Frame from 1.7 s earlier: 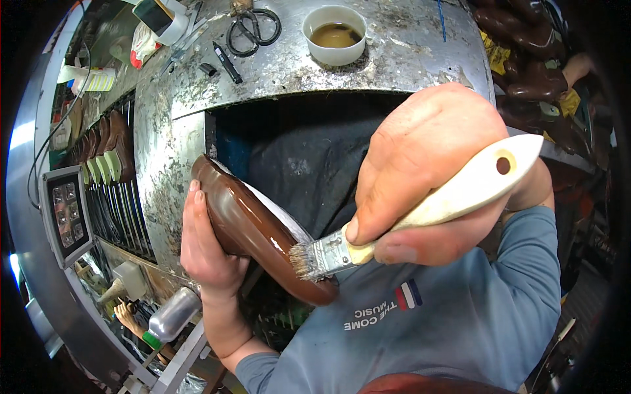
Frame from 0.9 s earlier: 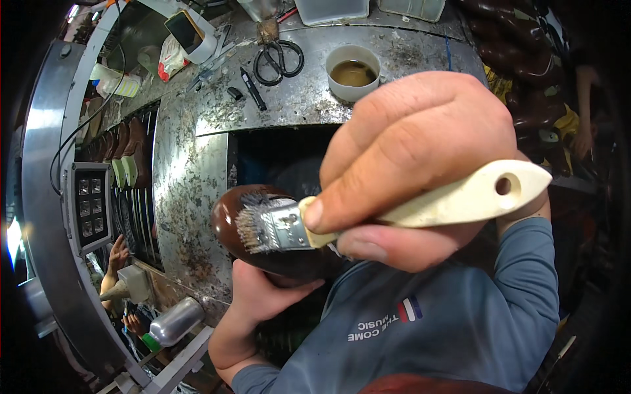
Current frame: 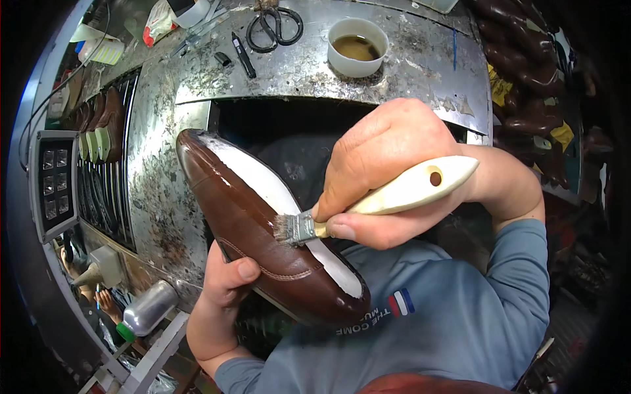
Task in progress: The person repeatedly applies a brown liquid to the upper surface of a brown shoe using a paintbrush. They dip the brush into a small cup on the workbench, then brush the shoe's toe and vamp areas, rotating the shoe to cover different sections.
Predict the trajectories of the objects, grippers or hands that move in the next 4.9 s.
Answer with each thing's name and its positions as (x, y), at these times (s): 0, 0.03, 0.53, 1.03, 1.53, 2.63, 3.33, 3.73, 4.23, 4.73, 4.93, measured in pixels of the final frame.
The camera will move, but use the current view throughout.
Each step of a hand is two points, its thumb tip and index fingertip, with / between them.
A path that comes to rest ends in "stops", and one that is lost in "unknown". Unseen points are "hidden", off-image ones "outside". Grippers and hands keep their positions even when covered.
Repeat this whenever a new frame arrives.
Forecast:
paintbrush with cream handle: (375, 202) (373, 205) (409, 38) (399, 25) (379, 161) (421, 237) (268, 196) (289, 183) (364, 96) (405, 96) (405, 94)
brown leather shoe on last: (268, 231) (266, 231) (280, 233) (279, 233) (273, 225) (286, 236) (297, 269) (315, 252) (257, 243) (155, 201) (125, 179)
left hand: (252, 266)/(276, 215) (250, 264)/(273, 215) (218, 248)/(244, 214) (210, 242)/(239, 211) (212, 241)/(242, 206) (255, 209)/(304, 176) (334, 212)/(385, 214) (329, 203)/(379, 207) (224, 206)/(271, 182) (158, 193)/(158, 186) (133, 183)/(116, 179)
right hand: (336, 221)/(329, 210) (338, 224)/(331, 214) (375, 60)/(366, 38) (372, 28)/(373, 16) (349, 188)/(341, 171) (376, 264)/(368, 248) (315, 222)/(306, 211) (307, 226)/(296, 212) (367, 108)/(339, 84) (417, 99)/(392, 84) (415, 94)/(396, 85)

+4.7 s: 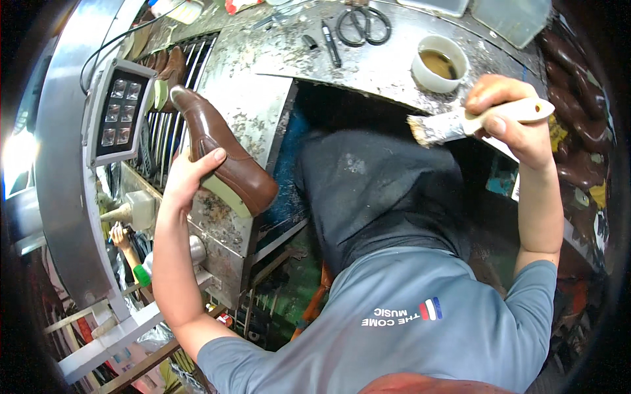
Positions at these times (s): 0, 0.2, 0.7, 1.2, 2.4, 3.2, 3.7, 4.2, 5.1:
paintbrush with cream handle: (480, 120) (479, 118) (491, 114) (474, 113) (581, 123) (521, 135) (451, 57) (458, 60) (448, 173)
brown leather shoe on last: (225, 156) (189, 129) (178, 90) (187, 80) (202, 73) stops
brown leather shoe on last: hidden hidden hidden hidden (569, 111) (429, 231) (338, 225) (304, 222) (347, 232)
left hand: (222, 151)/(219, 145) (193, 137)/(175, 129) (181, 85)/(158, 86) (183, 80)/(165, 82) (354, 182)/(356, 162) (375, 191)/(419, 148) (330, 272)/(352, 198) (351, 240)/(339, 190) (311, 251)/(326, 240)
right hand: (490, 126)/(471, 107) (488, 120)/(471, 108) (500, 119)/(489, 106) (483, 118)/(475, 106) (579, 130)/(578, 116) (485, 201)/(498, 110) (440, 62)/(444, 53) (449, 62)/(452, 52) (424, 187)/(420, 165)

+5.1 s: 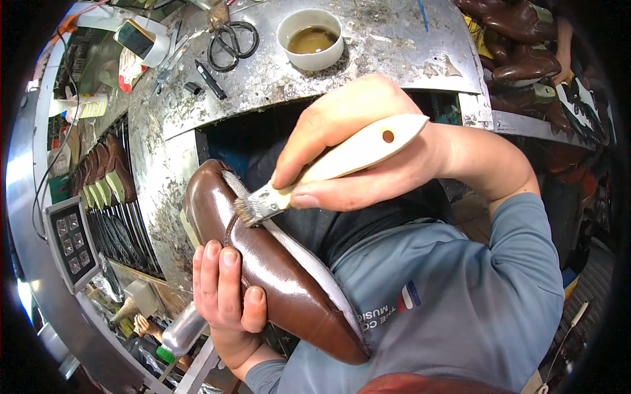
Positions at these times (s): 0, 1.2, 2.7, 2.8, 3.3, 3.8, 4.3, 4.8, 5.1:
paintbrush with cream handle: (330, 169) (402, 242) (321, 206) (325, 211) (367, 235) (323, 25) (319, 27) (320, 204) (371, 257)
brown leather shoe on last: (276, 264) (256, 242) (265, 245) (266, 246) (267, 247) (267, 247) (265, 247) (263, 248) (271, 247)
left hand: (255, 291)/(252, 283) (226, 229)/(198, 216) (263, 284)/(270, 222) (252, 277)/(268, 224) (227, 262)/(248, 225) (215, 264)/(240, 230) (207, 263)/(234, 228) (212, 259)/(238, 223) (217, 244)/(245, 209)
right hand: (307, 200)/(289, 180) (345, 278)/(337, 256) (288, 226)/(275, 219) (292, 232)/(284, 224) (341, 266)/(328, 256) (314, 32)/(314, 22) (297, 55)/(285, 40) (288, 250)/(288, 240) (311, 295)/(298, 288)

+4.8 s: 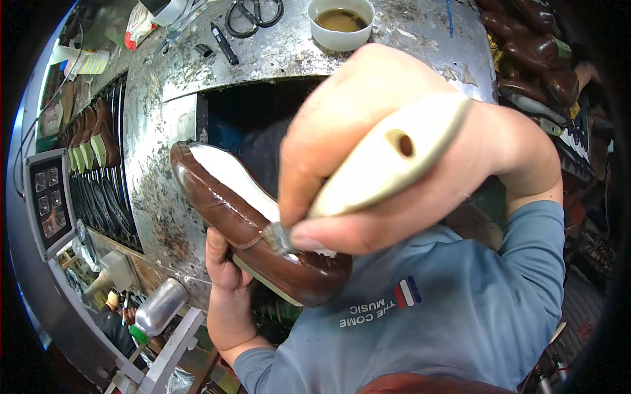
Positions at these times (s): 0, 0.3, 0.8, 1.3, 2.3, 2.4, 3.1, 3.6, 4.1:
paintbrush with cream handle: (355, 177) (422, 236) (405, 226) (247, 195) (304, 140) (317, 134) (387, 83) (405, 51) (392, 44)
brown leather shoe on last: (256, 227) (261, 228) (263, 245) (269, 290) (293, 251) (291, 250) (131, 194) (109, 141) (112, 129)
left hand: (200, 234)/(232, 197) (205, 218)/(240, 183) (247, 226)/(283, 195) (259, 217)/(291, 187) (305, 233)/(329, 205) (303, 234)/(327, 205) (128, 206)/(127, 201) (105, 141)/(95, 148) (111, 136)/(97, 144)
right hand: (310, 226)/(312, 214) (342, 280)/(335, 269) (344, 256)/(324, 236) (291, 238)/(274, 220) (283, 199)/(262, 171) (289, 194)/(266, 166) (413, 97)/(378, 74) (425, 62)/(408, 44) (409, 52)/(390, 37)

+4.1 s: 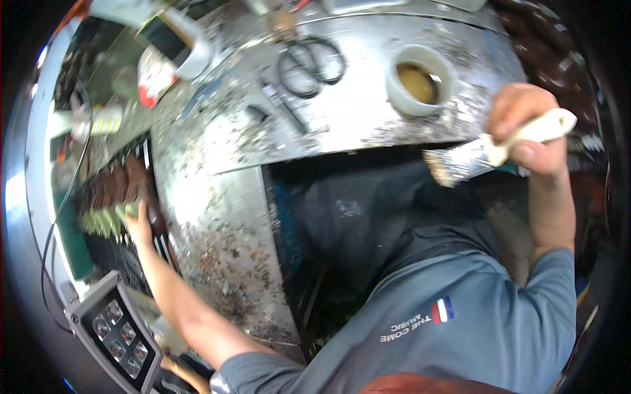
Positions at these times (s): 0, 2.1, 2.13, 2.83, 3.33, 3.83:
paintbrush with cream handle: (501, 146) (431, 64) (422, 63) (467, 72) (495, 247) (498, 262)
brown leather shoe on last: (141, 192) (154, 224) stops
brown leather shoe on last: hidden (379, 300) (377, 300) (394, 333) (403, 322) (407, 322)
left hand: (141, 200)/(127, 208) (382, 341)/(378, 265) (381, 340)/(376, 266) (406, 296)/(363, 273) (375, 319)/(398, 346) (381, 336)/(396, 342)
right hand: (519, 163)/(495, 133) (425, 80)/(425, 66) (418, 81)/(418, 68) (454, 80)/(450, 61) (483, 269)/(476, 255) (480, 293)/(474, 285)

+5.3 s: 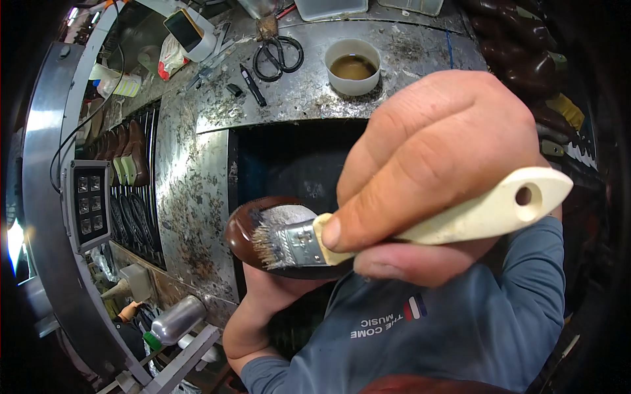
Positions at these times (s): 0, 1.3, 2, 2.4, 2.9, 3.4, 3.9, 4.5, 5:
paintbrush with cream handle: (414, 229) (391, 232) (365, 47) (375, 54) (373, 207) (420, 257) (391, 235) (277, 212) (309, 163)
brown leather shoe on last: (281, 238) (295, 246) (291, 251) (290, 248) (289, 248) (296, 254) (294, 279) (304, 286) (298, 270)
left hand: (336, 273)/(305, 216) (256, 257)/(288, 223) (237, 257)/(265, 225) (236, 253)/(267, 222) (235, 250)/(269, 218) (240, 237)/(275, 206) (301, 218)/(348, 198) (351, 221)/(400, 231) (321, 221)/(357, 220)
right hand: (361, 251)/(340, 221) (362, 254)/(358, 244) (354, 54)/(354, 42) (360, 65)/(351, 52) (335, 239)/(334, 227) (373, 284)/(363, 272) (325, 279)/(306, 263) (279, 242)/(263, 225) (274, 202)/(258, 179)

